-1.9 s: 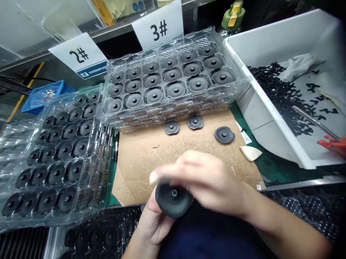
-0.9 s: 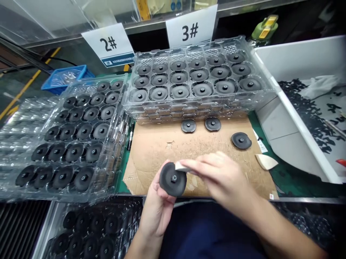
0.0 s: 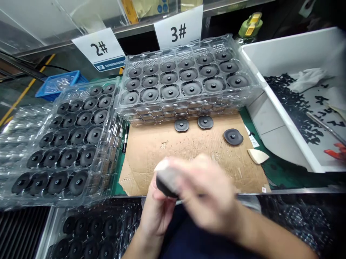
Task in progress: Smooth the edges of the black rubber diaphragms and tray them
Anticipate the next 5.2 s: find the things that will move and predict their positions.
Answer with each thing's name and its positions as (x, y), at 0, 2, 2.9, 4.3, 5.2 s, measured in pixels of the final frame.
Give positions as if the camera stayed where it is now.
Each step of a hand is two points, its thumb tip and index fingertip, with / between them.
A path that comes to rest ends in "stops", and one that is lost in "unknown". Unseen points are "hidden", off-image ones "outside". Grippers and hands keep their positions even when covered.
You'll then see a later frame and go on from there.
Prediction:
black rubber diaphragm: (167, 184) (171, 192) hidden (171, 186) (159, 180)
white wedge-shaped sponge: (167, 173) (192, 154) (158, 190) (159, 167) (164, 196)
left hand: (157, 184)/(162, 162) (170, 201)/(169, 169) unknown
right hand: (189, 177)/(177, 158) (202, 155)/(186, 153) (181, 198)/(161, 184) (183, 181)/(165, 167) (171, 200)/(153, 187)

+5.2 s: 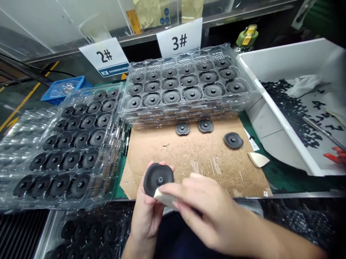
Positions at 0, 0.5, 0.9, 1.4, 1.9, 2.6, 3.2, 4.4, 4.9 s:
black rubber diaphragm: (159, 180) (166, 186) (160, 179) (164, 187) (168, 197) (190, 216) (188, 187) (219, 49) (218, 51)
white wedge-shaped sponge: (164, 196) (176, 180) (145, 206) (187, 168) (181, 165) stops
left hand: (158, 193)/(158, 166) (153, 188)/(158, 167) (156, 189)/(165, 173) (143, 196)/(159, 167) (151, 211)/(158, 172) (200, 246)/(159, 217) (178, 199)/(187, 190) (224, 39)/(222, 34) unknown
right hand: (171, 199)/(154, 187) (196, 186)/(176, 180) (160, 201)/(142, 206) (189, 169)/(181, 163) (187, 166)/(180, 157) (209, 235)/(198, 217) (189, 173)/(185, 169) unknown

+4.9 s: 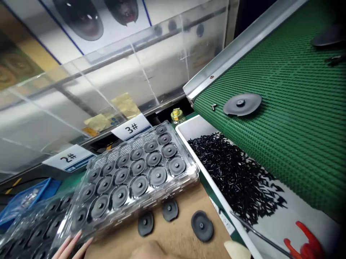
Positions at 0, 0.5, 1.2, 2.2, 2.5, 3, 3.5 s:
black rubber diaphragm: (242, 104) (242, 104) (237, 104) (178, 255) outside outside outside

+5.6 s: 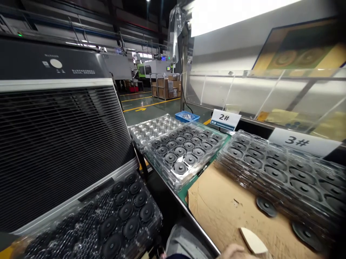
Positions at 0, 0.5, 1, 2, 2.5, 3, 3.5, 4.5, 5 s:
black rubber diaphragm: hidden hidden outside (252, 216) (273, 232) outside outside (272, 235) (284, 246)
white wedge-shaped sponge: (253, 241) (253, 241) (253, 241) (261, 208) (280, 245) outside (300, 251) (289, 252) (278, 213)

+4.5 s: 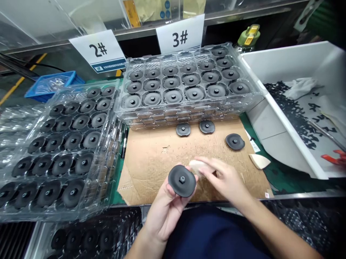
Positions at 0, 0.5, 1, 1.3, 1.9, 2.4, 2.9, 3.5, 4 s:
black rubber diaphragm: (182, 181) (189, 188) (198, 196) (195, 197) (187, 191) (180, 187) (181, 184) (180, 190) (180, 198)
white wedge-shaped sponge: (199, 167) (171, 171) (193, 170) (200, 177) (180, 204) (196, 164) (204, 169) (197, 195) (196, 183)
left hand: (172, 183)/(179, 167) (191, 188)/(190, 173) (193, 198)/(196, 179) (181, 201)/(190, 176) unknown
right hand: (200, 173)/(192, 164) (195, 194)/(178, 181) (214, 177)/(195, 173) (208, 177)/(200, 169) (207, 206)/(181, 198) (206, 166)/(190, 160) (210, 172)/(200, 156) (205, 200)/(187, 192) (202, 179)/(192, 174)

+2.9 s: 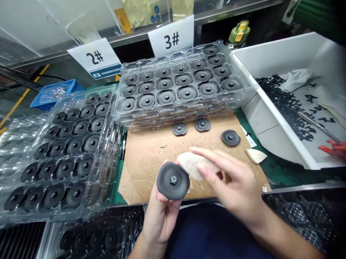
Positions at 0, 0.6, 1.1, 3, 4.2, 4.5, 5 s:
black rubber diaphragm: (173, 181) (173, 186) (170, 194) (170, 184) (150, 203) (126, 206) (124, 199)
white wedge-shaped sponge: (193, 165) (187, 191) (192, 181) (172, 203) (138, 191) (172, 160) (167, 163)
left hand: (161, 193)/(163, 166) (160, 189)/(168, 168) (152, 203)/(169, 172) (172, 190)/(173, 166) (144, 200)/(156, 185) (113, 212)/(133, 184) (136, 216)/(107, 186)
right hand: (199, 168)/(188, 153) (194, 194)/(177, 188) (197, 176)/(188, 172) (179, 199)/(162, 189) (139, 196)/(124, 193) (166, 163)/(161, 153) (162, 171)/(155, 164)

